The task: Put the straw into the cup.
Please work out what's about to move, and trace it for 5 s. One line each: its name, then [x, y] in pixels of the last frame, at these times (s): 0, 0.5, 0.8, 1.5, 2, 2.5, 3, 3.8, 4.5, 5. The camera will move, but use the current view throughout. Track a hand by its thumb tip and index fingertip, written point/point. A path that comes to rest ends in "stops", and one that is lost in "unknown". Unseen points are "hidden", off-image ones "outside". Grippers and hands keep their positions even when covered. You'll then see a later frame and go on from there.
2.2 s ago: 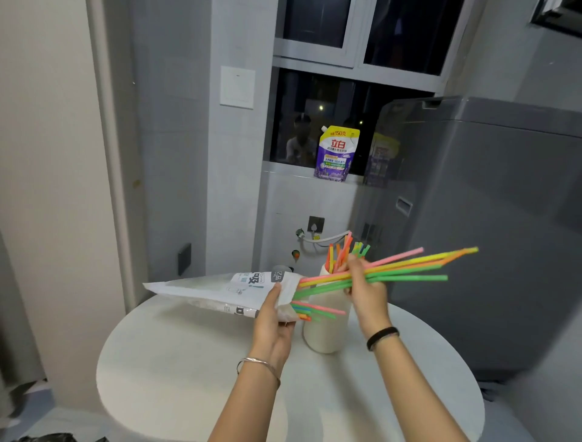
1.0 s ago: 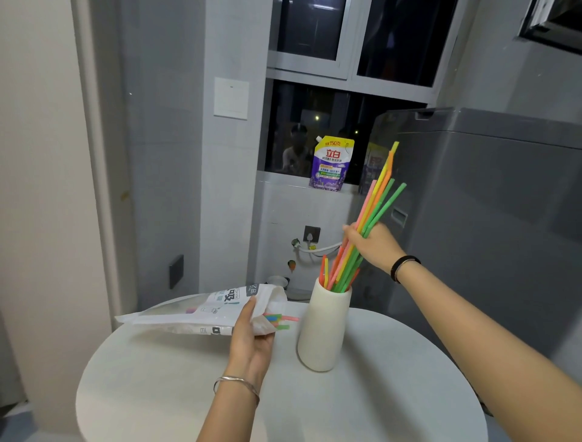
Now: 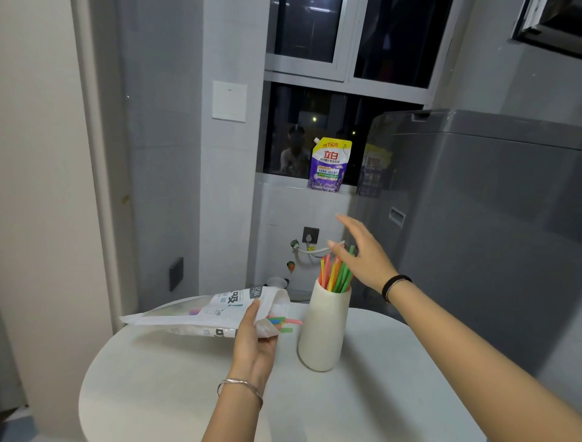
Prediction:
white plastic straw wrapper: [214, 314] [211, 316] [205, 317] [209, 283] [198, 326] [211, 322] [211, 322] [212, 325] [180, 331] [219, 311]
bunch of multicolored straws with a blue one: [276, 323] [275, 324] [272, 325] [285, 348] [285, 324] [305, 328] [325, 324] [357, 316] [408, 276] [353, 259]
bunch of purple, green and orange straws: hidden hidden hidden hidden hidden hidden hidden hidden [274, 327] [312, 351]
left hand: [263, 300]/[260, 297] [261, 302]/[256, 298] [258, 304]/[258, 304] [268, 304]/[255, 295] [250, 309]/[250, 306] [264, 311]/[262, 307] [264, 311]/[258, 306] [264, 318]/[260, 311] [238, 320]/[235, 317] [271, 319]/[273, 314]
right hand: [329, 240]/[337, 213] [315, 268]/[319, 240] [327, 272]/[324, 261] [296, 332]/[283, 339] [313, 306]/[312, 313] [317, 305]/[308, 316] [310, 309]/[307, 307] [328, 298]/[314, 305] [387, 258]/[371, 279] [329, 253]/[325, 282]

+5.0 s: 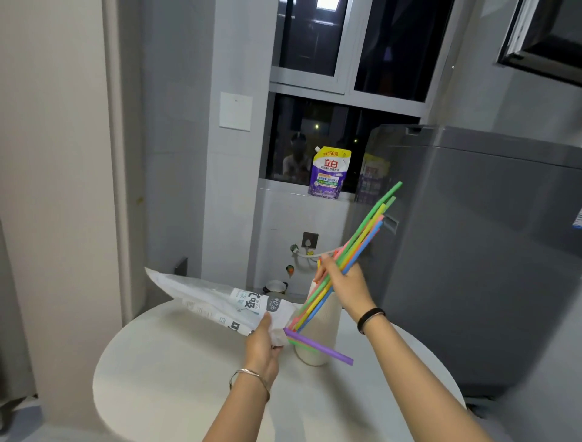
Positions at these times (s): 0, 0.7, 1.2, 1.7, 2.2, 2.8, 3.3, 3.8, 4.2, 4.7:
white plastic straw wrapper: [223, 305] [221, 315] [218, 314] [218, 313] [219, 313] [219, 313] [218, 314] [217, 314] [216, 315] [208, 313]
bunch of multicolored straws with a blue one: [346, 259] [368, 235] [368, 222] [351, 228] [345, 237] [338, 250] [337, 258] [330, 271] [330, 271] hidden
bunch of purple, green and orange straws: [307, 344] [303, 335] [300, 332] [300, 333] [300, 334] [300, 334] [300, 335] [299, 335] [298, 335] [292, 330]
left hand: [271, 313]/[272, 310] [269, 313]/[269, 309] [266, 311]/[263, 308] [267, 311]/[264, 306] [268, 311]/[264, 307] [268, 311]/[265, 306] [268, 312]/[264, 307] [266, 312]/[263, 308] [266, 311]/[264, 308] [258, 310]/[256, 305]
right hand: [325, 253]/[320, 279] [353, 227]/[344, 250] [351, 220]/[347, 238] [331, 237]/[336, 244] [321, 253]/[327, 248] [328, 228]/[320, 235] [328, 234]/[321, 242] [320, 244]/[321, 224] [330, 219]/[327, 193] [349, 249]/[347, 241]

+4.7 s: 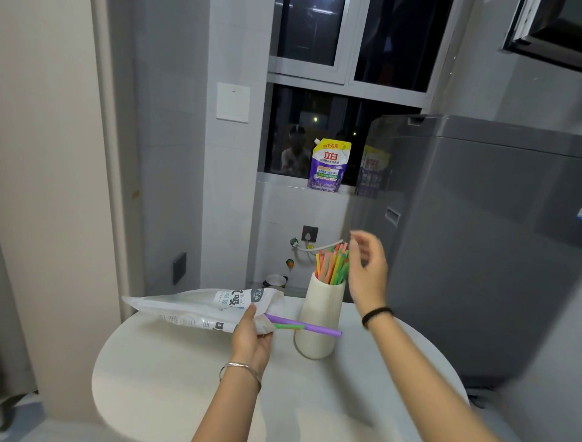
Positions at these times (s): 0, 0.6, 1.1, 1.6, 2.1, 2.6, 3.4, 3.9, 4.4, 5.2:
white plastic straw wrapper: [207, 309] [257, 242] [206, 242] [193, 308] [210, 310] [225, 300] [222, 301] [223, 302] [223, 300] [219, 304]
bunch of purple, green and orange straws: [293, 324] [287, 348] [274, 338] [303, 325] [338, 316] [373, 280] [361, 224] [345, 240] [334, 267] hidden
left hand: [259, 305]/[256, 300] [293, 292]/[286, 277] [262, 280]/[251, 270] [246, 307]/[251, 306] [255, 307]/[261, 304] [266, 297]/[272, 294] [261, 296]/[263, 292] [263, 297]/[267, 293] [263, 295]/[265, 291] [259, 298]/[262, 292]
right hand: [351, 243]/[349, 234] [296, 331]/[282, 331] [276, 331]/[275, 334] [298, 309]/[291, 312] [315, 303]/[304, 312] [341, 270]/[331, 287] [333, 235]/[334, 250] [325, 242]/[318, 237] [338, 224]/[353, 199] [312, 253]/[326, 238]

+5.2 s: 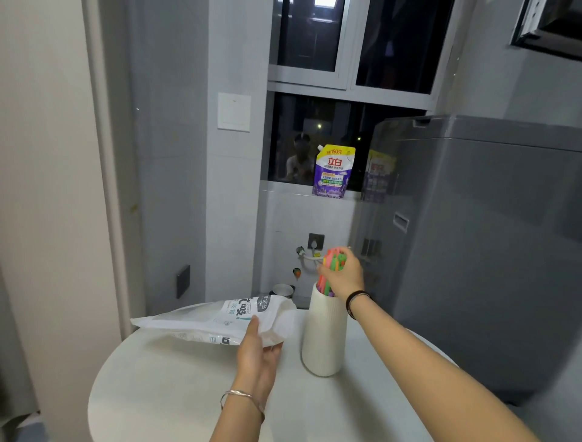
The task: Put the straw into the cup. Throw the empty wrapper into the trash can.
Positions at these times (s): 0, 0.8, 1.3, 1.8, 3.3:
white plastic straw wrapper: [220, 322] [227, 312] [196, 311] [240, 352] outside
left hand: [262, 314]/[265, 308] [272, 325]/[273, 317] [219, 333]/[218, 331] [223, 355]/[234, 347] outside
right hand: [316, 265]/[331, 249] [303, 311]/[300, 310] [276, 372]/[274, 373] [257, 367]/[286, 313] [78, 415]/[82, 404]

